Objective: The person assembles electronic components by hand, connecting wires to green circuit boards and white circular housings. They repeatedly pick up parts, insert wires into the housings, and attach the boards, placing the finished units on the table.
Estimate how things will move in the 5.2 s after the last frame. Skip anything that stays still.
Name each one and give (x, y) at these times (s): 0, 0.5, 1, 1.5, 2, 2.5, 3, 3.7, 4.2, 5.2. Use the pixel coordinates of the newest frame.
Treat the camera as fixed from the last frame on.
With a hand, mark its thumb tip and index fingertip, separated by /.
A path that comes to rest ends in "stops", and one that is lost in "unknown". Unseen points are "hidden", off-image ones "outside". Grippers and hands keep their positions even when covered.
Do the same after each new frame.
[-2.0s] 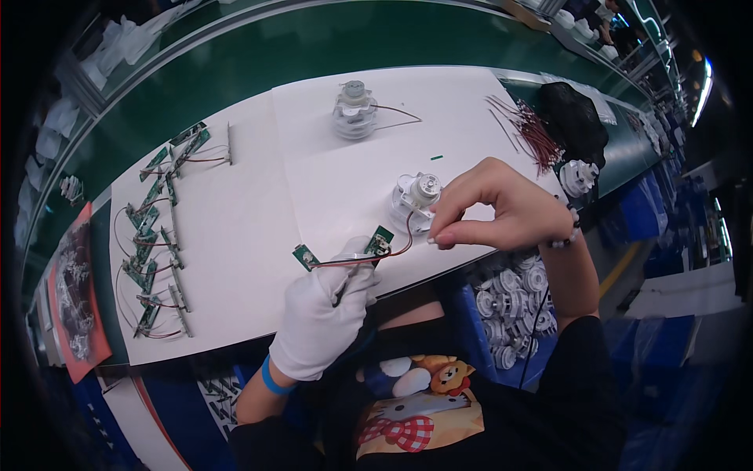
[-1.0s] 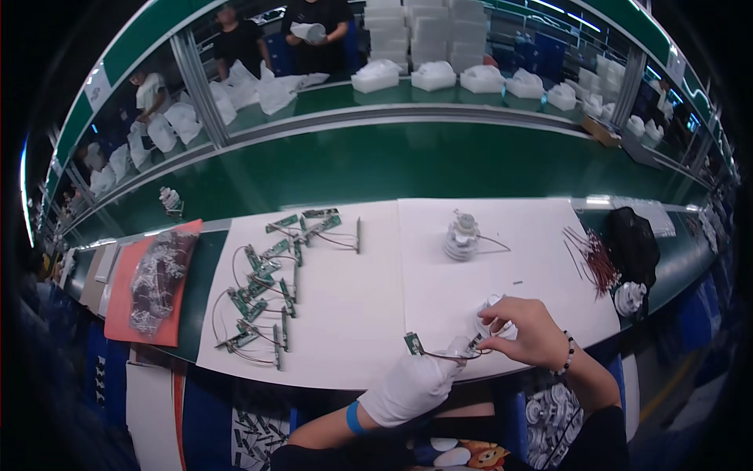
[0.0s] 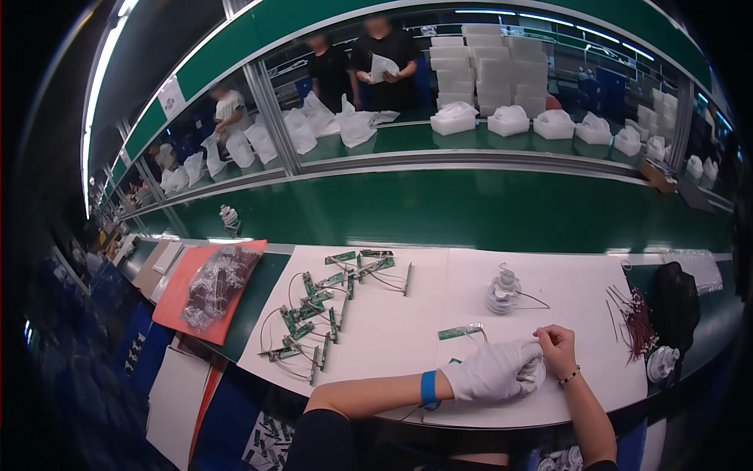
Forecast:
white round motor housing: (528, 371) (442, 169) (433, 217) (406, 203) stops
wired green circuit boards: (456, 333) (407, 263) (406, 243) (376, 205) stops
white round motor housing: (662, 364) (662, 364) (662, 364) (662, 364) (662, 367) (659, 358) (499, 364) (499, 364) (511, 371) (504, 364)
red and black connector wire: hidden hidden hidden hidden hidden hidden hidden (616, 298) (541, 393) (501, 381)
left hand: (529, 380)/(537, 356) (455, 155)/(436, 133) (456, 209)/(452, 190) (467, 209)/(483, 179) (447, 271)/(454, 232) (397, 329)/(402, 289) (431, 375)/(438, 332) (442, 363)/(445, 327) (519, 368)/(518, 360) (507, 349)/(500, 324)
right hand: (538, 331)/(535, 338) (533, 343)/(534, 347) (525, 344)/(527, 348) (677, 353)/(691, 345) (660, 360)/(689, 349) (660, 365)/(699, 344) (571, 330)/(586, 296) (610, 318)/(612, 311) (541, 402)/(539, 398) (501, 387)/(498, 382)

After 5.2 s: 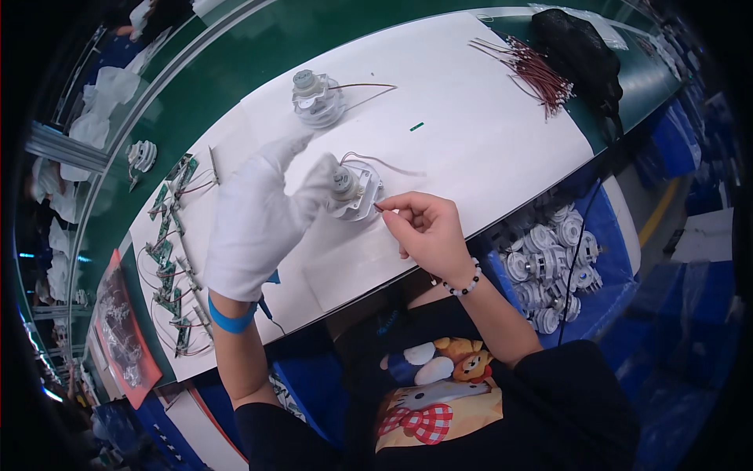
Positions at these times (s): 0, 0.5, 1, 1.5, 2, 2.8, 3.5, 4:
red and black connector wire: (379, 208) (373, 198) (375, 197) (375, 194) (371, 195) (400, 193) (424, 196) (420, 205)
wired green circuit boards: hidden hidden hidden hidden hidden (162, 338) (177, 339) (157, 272)
left hand: (342, 169)/(315, 142) (354, 209)/(340, 164) (354, 209)/(340, 164) (351, 208)/(340, 162) (352, 208)/(341, 160) (317, 209)/(292, 150) (178, 351)/(173, 340) (160, 293)/(157, 289)
right hand: (384, 217)/(377, 212) (377, 201)/(375, 204) (379, 200)/(382, 198) (379, 197)/(385, 203) (374, 201)/(372, 210) (405, 202)/(396, 188) (443, 226)/(432, 220) (441, 235)/(431, 239)

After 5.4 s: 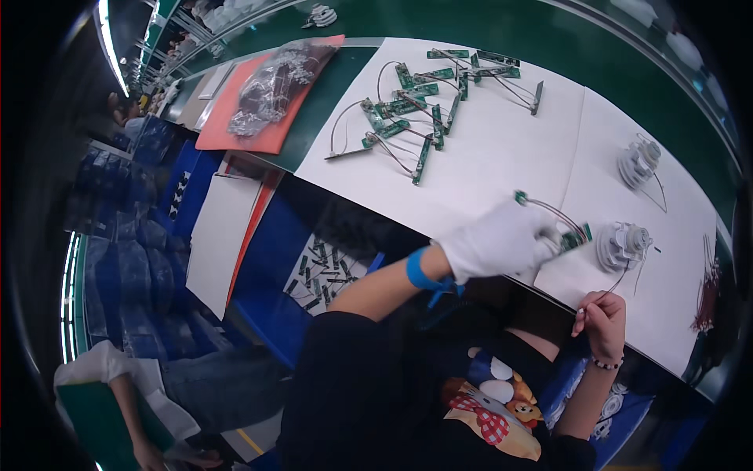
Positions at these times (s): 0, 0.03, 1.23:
wired green circuit boards: (569, 239) (577, 248) (582, 279)
left hand: (545, 237)/(541, 241) (551, 242)/(547, 244) (566, 287)/(560, 288)
right hand: (585, 307)/(583, 307) (583, 308)/(582, 307) (584, 291)/(589, 291)

